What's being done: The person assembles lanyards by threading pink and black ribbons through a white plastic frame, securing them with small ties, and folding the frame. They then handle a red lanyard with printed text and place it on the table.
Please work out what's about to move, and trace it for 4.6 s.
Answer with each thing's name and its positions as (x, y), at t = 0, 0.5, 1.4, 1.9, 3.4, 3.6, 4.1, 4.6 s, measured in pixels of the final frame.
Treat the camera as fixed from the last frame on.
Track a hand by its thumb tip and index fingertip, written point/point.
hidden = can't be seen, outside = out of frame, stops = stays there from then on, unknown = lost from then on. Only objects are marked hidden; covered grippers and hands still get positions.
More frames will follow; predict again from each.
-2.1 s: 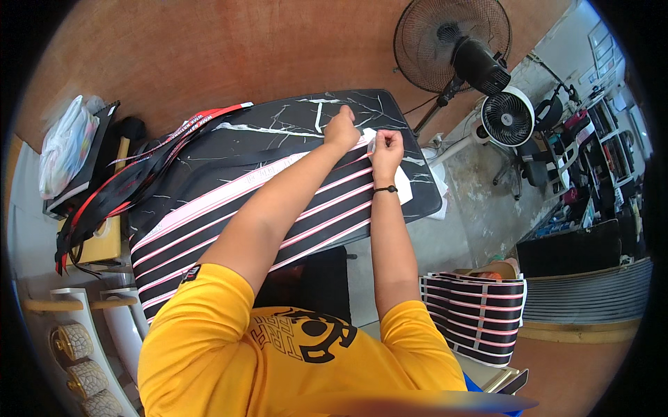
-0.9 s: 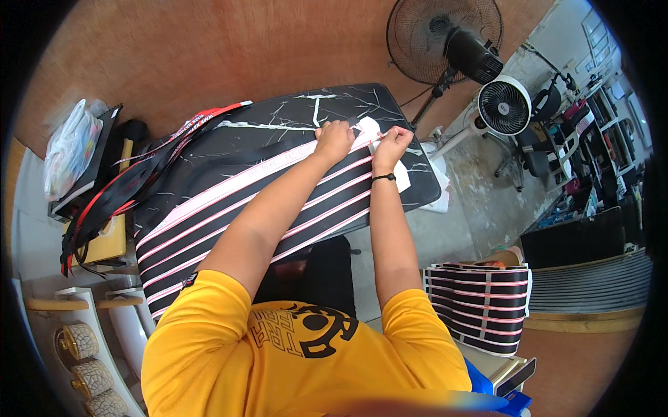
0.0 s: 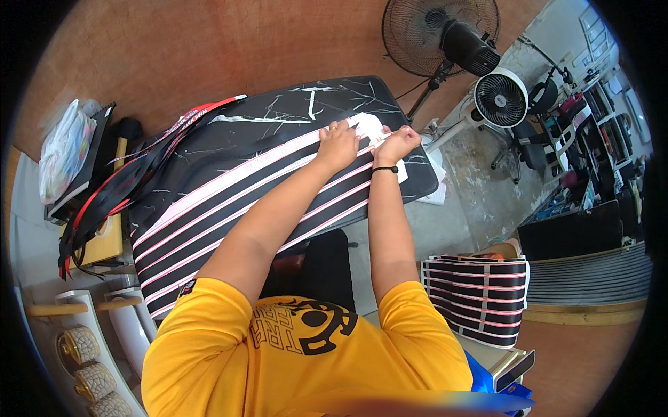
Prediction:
pink and white printed transfer paper sheet: (273, 202) (264, 202) (261, 201) (262, 198) (258, 208) (258, 203) stops
left hand: (358, 140)/(352, 140) (363, 138)/(353, 136) (367, 157)/(356, 146) (377, 170)/(379, 136) (393, 184)/(391, 168) (401, 210)/(397, 188) (399, 189)/(386, 194) (382, 174)/(370, 182)
right hand: (405, 127)/(406, 128) (413, 128)/(413, 129) (440, 146)/(440, 146) (437, 156)/(443, 156) (475, 187)/(479, 188) (474, 182)/(479, 183) (476, 180)/(481, 181) (459, 196)/(466, 195)

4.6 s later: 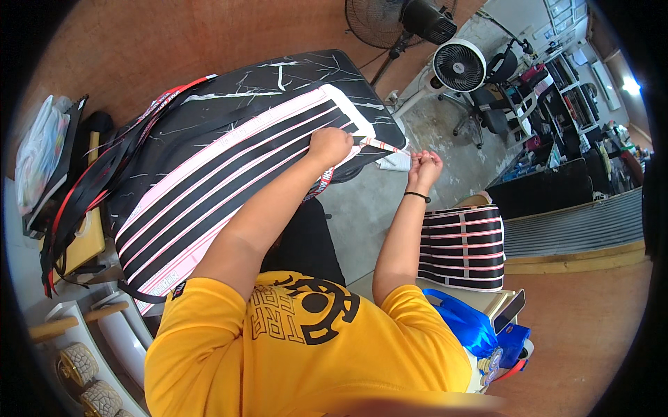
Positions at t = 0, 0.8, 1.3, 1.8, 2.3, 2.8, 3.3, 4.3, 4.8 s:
bunch of black and red lanyard ribbons: (234, 177) (234, 177) (234, 177) (229, 181) (229, 187) (226, 187) (228, 181) (207, 180) (168, 221)
left hand: (351, 136)/(340, 146) (350, 127)/(339, 138) (344, 130)/(342, 126) (338, 134)/(330, 130) (338, 142)/(333, 116) (338, 142)/(332, 116) (323, 126)/(317, 114) (318, 114)/(302, 88) (250, 154)/(225, 117)
right hand: (425, 153)/(432, 153) (423, 175)/(429, 171) (396, 142)/(407, 133) (344, 131)/(357, 124) (346, 127)/(354, 122) (340, 136)/(347, 116) (337, 84)/(337, 83) (323, 101)/(315, 75) (305, 24)/(291, 35)

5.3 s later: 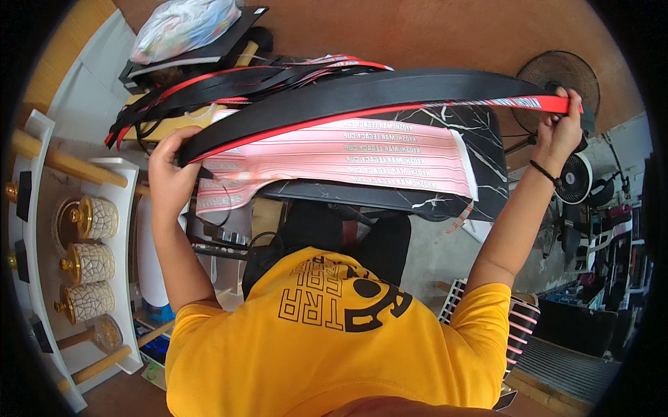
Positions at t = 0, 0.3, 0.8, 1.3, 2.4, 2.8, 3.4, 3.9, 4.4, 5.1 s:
pink and white printed transfer paper sheet: (329, 154) (329, 154) (329, 154) (329, 154) (329, 154) (292, 150) (372, 113) (505, 66) (536, 119) (554, 115)
bunch of black and red lanyard ribbons: (360, 96) (364, 138) (383, 160) (384, 147) (246, 91) (241, 89) (291, 81) stops
red lanyard ribbon with white text: hidden hidden hidden hidden (244, 98) (242, 92) (275, 77) stops
left hand: (193, 160)/(197, 132) (199, 168)/(203, 148) (243, 175)/(247, 142) (208, 146)/(212, 121) (139, 127)/(139, 106) (151, 124)/(151, 110) (279, 134)/(283, 79) (437, 41)/(423, 20) (488, 9)/outside outside
right hand: (577, 97)/(569, 90) (575, 120)/(571, 117) (631, 158)/(628, 151) unknown

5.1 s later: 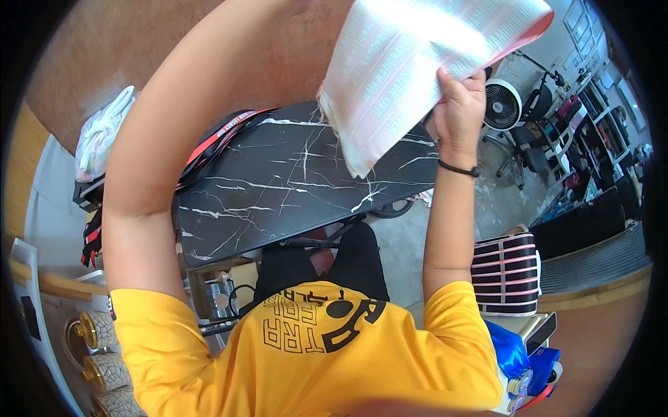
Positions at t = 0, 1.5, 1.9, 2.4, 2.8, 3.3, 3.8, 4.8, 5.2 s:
pink and white printed transfer paper sheet: (412, 63) (338, 192) (468, 207) (420, 247) (453, 174) (453, 174) hidden hidden hidden
red lanyard ribbon with white text: (198, 151) (198, 151) (198, 151) (198, 151) (198, 151) (198, 151) (198, 151) (187, 178) (262, 213)
left hand: outside (314, 172)/(319, 166) (345, 152)/(351, 155) (315, 200)/(323, 192) (288, 203)/(291, 194) (304, 216)/(311, 209) (307, 233)/(313, 224) (177, 184)/(176, 183) (253, 226)/(249, 216)
right hand: (442, 68)/(457, 52) (369, 223)/(356, 211) (456, 245)/(455, 242) (412, 257)/(412, 253) (421, 208)/(423, 213) (366, 283)/(363, 287) (374, 282)/(374, 284) (420, 196)/(424, 187) (261, 232)/(255, 217)

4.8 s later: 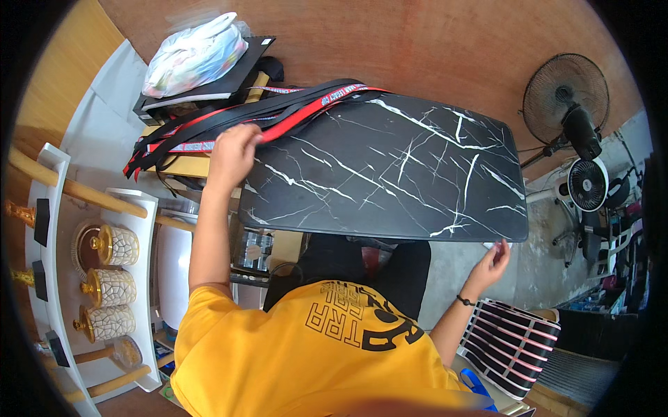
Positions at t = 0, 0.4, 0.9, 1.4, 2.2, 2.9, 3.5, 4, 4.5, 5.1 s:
red lanyard ribbon with white text: (273, 132) (350, 212) (442, 185) (463, 189) (426, 195) (415, 194) (402, 220) (434, 181) (408, 200) (407, 205)
left hand: (260, 135)/(259, 133) (335, 220)/(334, 207) (251, 178)/(248, 178) (264, 170)/(268, 171) (235, 185)/(235, 175) (225, 177)/(227, 167) (393, 192)/(400, 146) (254, 189)/(254, 202) (240, 185)/(238, 186) (215, 173)/(208, 180)
right hand: (493, 245)/(501, 239) (340, 228)/(339, 209) (530, 191)/(536, 197) (541, 195)/(548, 200) (513, 196)/(524, 198) (478, 186)/(485, 159) (436, 85)/(418, 88) (584, 176)/(579, 176) (535, 210)/(535, 211) (535, 220)/(538, 222)

